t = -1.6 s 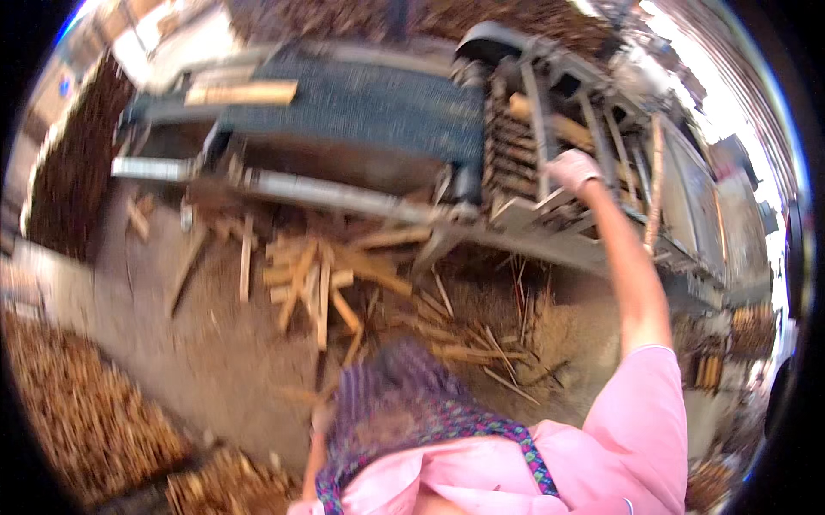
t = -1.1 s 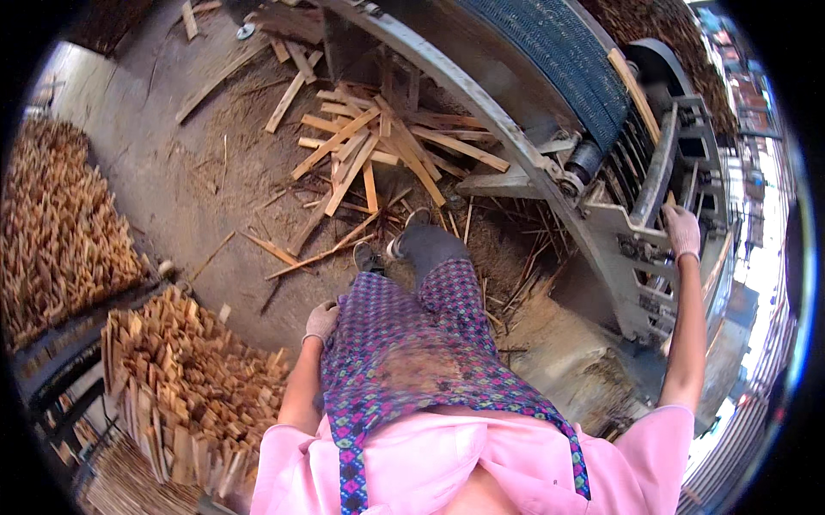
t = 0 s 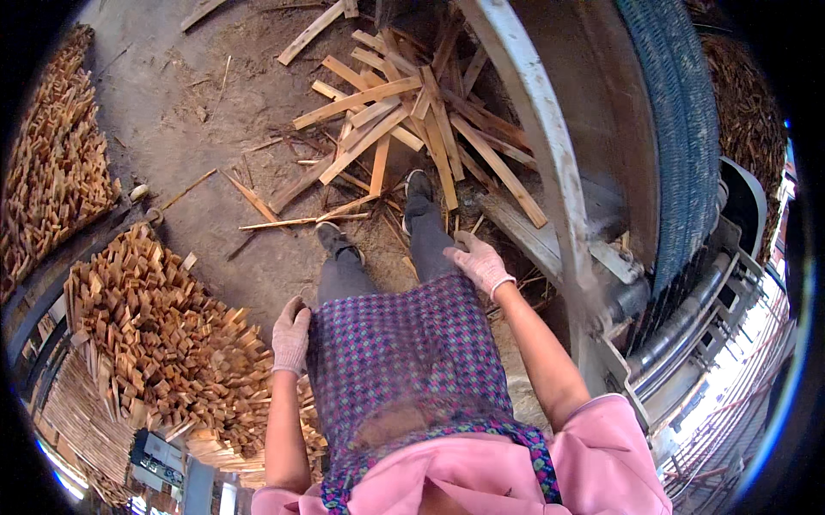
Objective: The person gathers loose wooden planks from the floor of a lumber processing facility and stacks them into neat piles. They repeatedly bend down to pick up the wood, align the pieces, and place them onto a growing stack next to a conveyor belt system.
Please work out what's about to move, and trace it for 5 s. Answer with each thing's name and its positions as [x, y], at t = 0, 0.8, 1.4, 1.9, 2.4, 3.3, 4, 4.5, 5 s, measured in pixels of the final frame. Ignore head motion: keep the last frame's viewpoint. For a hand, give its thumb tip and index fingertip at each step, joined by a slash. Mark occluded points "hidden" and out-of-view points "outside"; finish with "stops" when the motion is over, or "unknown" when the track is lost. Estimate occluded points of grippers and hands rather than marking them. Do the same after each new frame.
narrow bark-edged plank: [355, 100] [355, 100] [355, 100] [324, 126] [278, 161] stops
long golden plank: hidden hidden hidden [538, 142] [380, 119] [391, 140] stops
knotty orange plank: hidden hidden hidden hidden hidden [426, 138] [361, 123] [363, 128] [368, 132]
left hand: [305, 309]/[299, 299] [328, 125]/[318, 102] [370, 150]/[359, 139] [320, 168]/[307, 169] [328, 171]/[317, 163] [381, 149]/[372, 148] [371, 131]/[359, 135] [366, 133]/[345, 138] [367, 116]/[361, 119]
right hand: [447, 253]/[459, 234] [391, 146]/[409, 130] [401, 144]/[402, 157] [398, 158]/[411, 155] [447, 155]/[466, 148] [412, 160]/[430, 159] [416, 136]/[433, 110] [443, 130]/[459, 117] [465, 107]/[473, 108]

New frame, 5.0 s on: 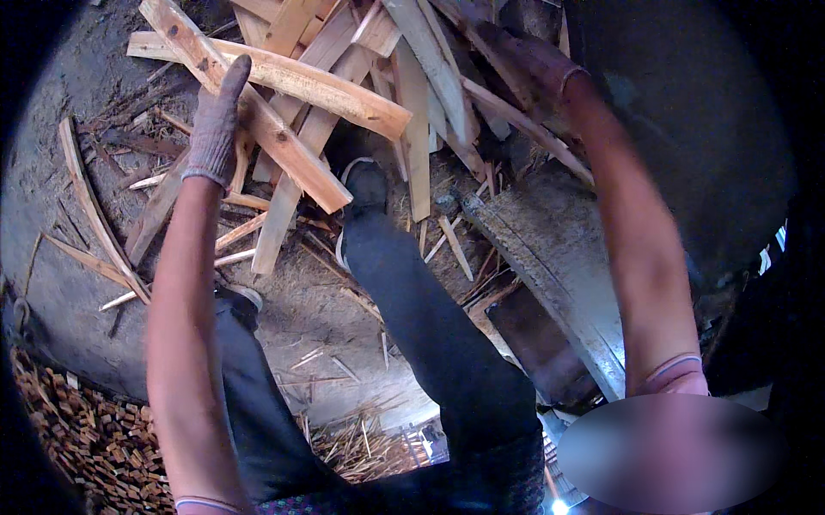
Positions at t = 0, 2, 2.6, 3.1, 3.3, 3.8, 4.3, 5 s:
knotty orange plank: [251, 109] [326, 208] [326, 208] [326, 208] [326, 208] [326, 208] hidden hidden
bundle of pale wooden planks: hidden [197, 118] [205, 135] [208, 131] [207, 129] [201, 128] [194, 169] [200, 170]
left hand: [252, 63]/[242, 69] [249, 177]/[213, 171] [250, 185]/[202, 177] [257, 194]/[200, 185] [252, 183]/[208, 172] [229, 151]/[201, 155] [208, 171]/[200, 168] [181, 127]/[140, 150]
right hand: [484, 46]/[487, 49] outside outside [140, 58]/[186, 27] [298, 21]/[356, 4] [323, 21]/[362, 28] [282, 63]/[310, 48] outside

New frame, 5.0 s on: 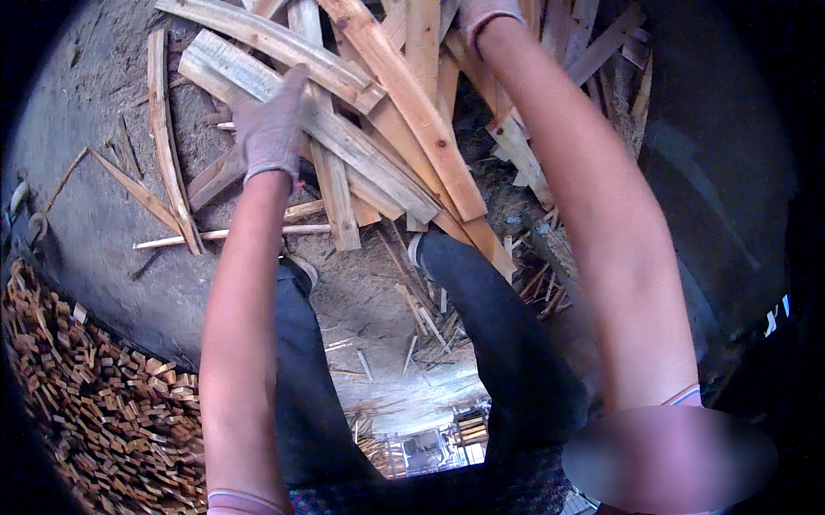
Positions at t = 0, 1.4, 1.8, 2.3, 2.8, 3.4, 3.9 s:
long golden plank: [423, 170] [423, 170] [443, 210] [439, 235] [450, 230] hidden hidden
bundle of pale wooden planks: [309, 126] [327, 123] [344, 133] [333, 115] [327, 126] [335, 119] [347, 133]
left hand: [308, 74]/[241, 86] [323, 145]/[266, 139] [311, 103]/[268, 115] [294, 96]/[280, 109] [309, 184]/[298, 179] [283, 129]/[279, 142] [305, 136]/[318, 130]
right hand: outside [439, 126]/[471, 105] [448, 239]/[469, 236] [448, 289]/[458, 255] [506, 328]/[527, 298] [427, 141]/[476, 119] [404, 96]/[389, 97]

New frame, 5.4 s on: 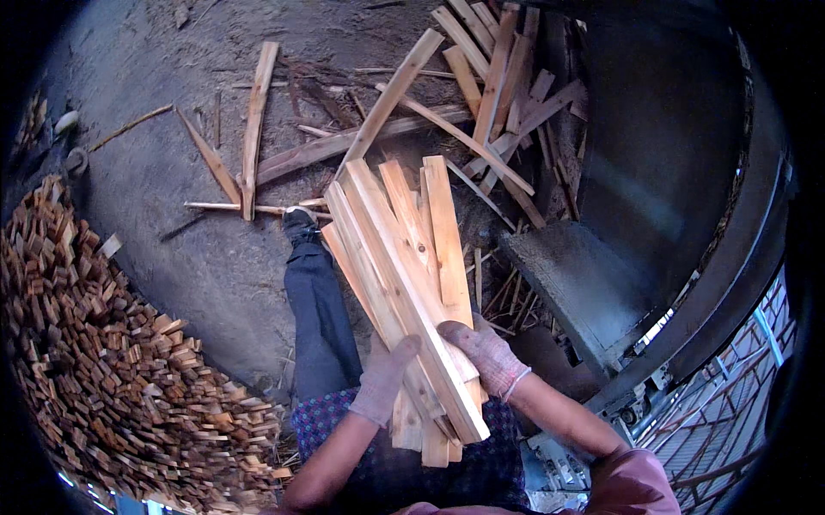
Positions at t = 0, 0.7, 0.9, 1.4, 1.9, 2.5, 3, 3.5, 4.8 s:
bundle of pale wooden planks: [406, 303] [300, 326] [187, 399] hidden outside [132, 470] [126, 439] [129, 440] hidden
left hand: [418, 339]/[395, 328] [348, 424]/[296, 367] outside/[237, 436] outside outside [161, 508]/[164, 507] [152, 495]/[154, 494] [165, 481]/[155, 477] [235, 374]/[226, 357]
right hand: [443, 332]/[450, 323] [376, 441]/[376, 381] outside/[312, 452] unknown

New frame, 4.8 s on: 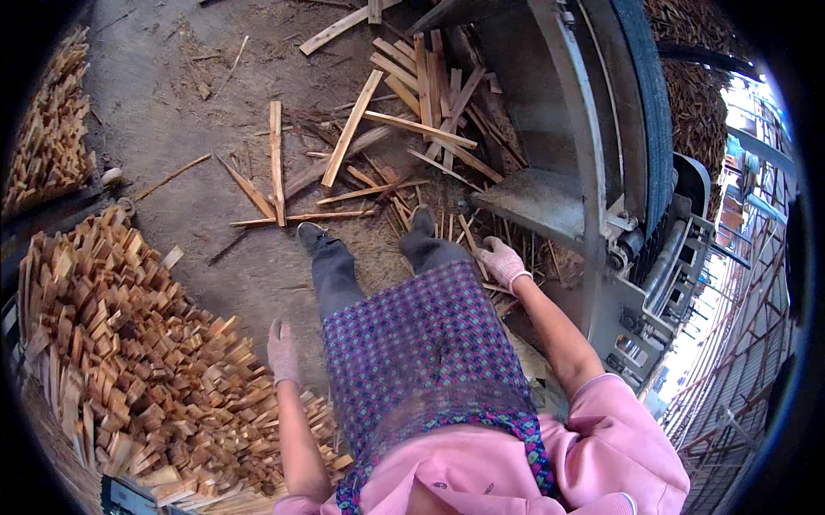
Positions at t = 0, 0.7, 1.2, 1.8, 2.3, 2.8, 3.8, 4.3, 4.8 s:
bundle of tan wooden planks: hidden [343, 133] [365, 142] [363, 130] [363, 130] [363, 130] [360, 136] stops
left hand: [286, 324]/[278, 319] [338, 167]/[319, 153] [365, 168]/[350, 166] [420, 161]/[417, 166] [340, 110]/[339, 113] [420, 124]/[400, 121] [371, 172]/[355, 165] [425, 125]/[412, 129] [408, 139]/[399, 146]
right hand: [476, 250]/[489, 238] [443, 145]/[452, 140] [390, 168]/[401, 159] [445, 166]/[453, 160] [376, 135]/[381, 133] [451, 120]/[452, 134] [403, 110]/[420, 101] [447, 101]/[463, 90] [410, 152]/[418, 145]

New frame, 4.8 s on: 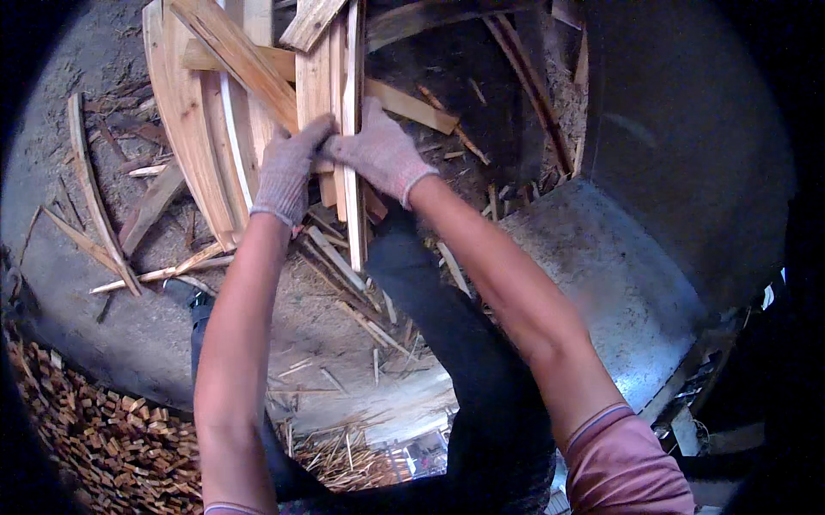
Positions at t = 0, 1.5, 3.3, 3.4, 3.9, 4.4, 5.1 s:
bundle of tan wooden planks: [239, 122] [233, 145] [183, 104] [192, 110] [231, 133] [225, 153] [197, 175]
dark-streaked plank: [531, 90] [531, 90] [531, 90] [531, 90] [531, 90] [465, 136] [218, 291]
left hand: [326, 110]/[316, 118] [212, 131]/[179, 130] [197, 132]/[182, 139] [194, 135]/[185, 139] [189, 172]/[181, 143] [178, 216]/[168, 190] [306, 352]/[301, 334]
right hand: [331, 144]/[361, 116] [347, 118]/[392, 87] [112, 314]/[104, 292] [137, 323]/[128, 299] [455, 132]/[480, 108] [473, 138]/[472, 141] [276, 288]/[284, 260]

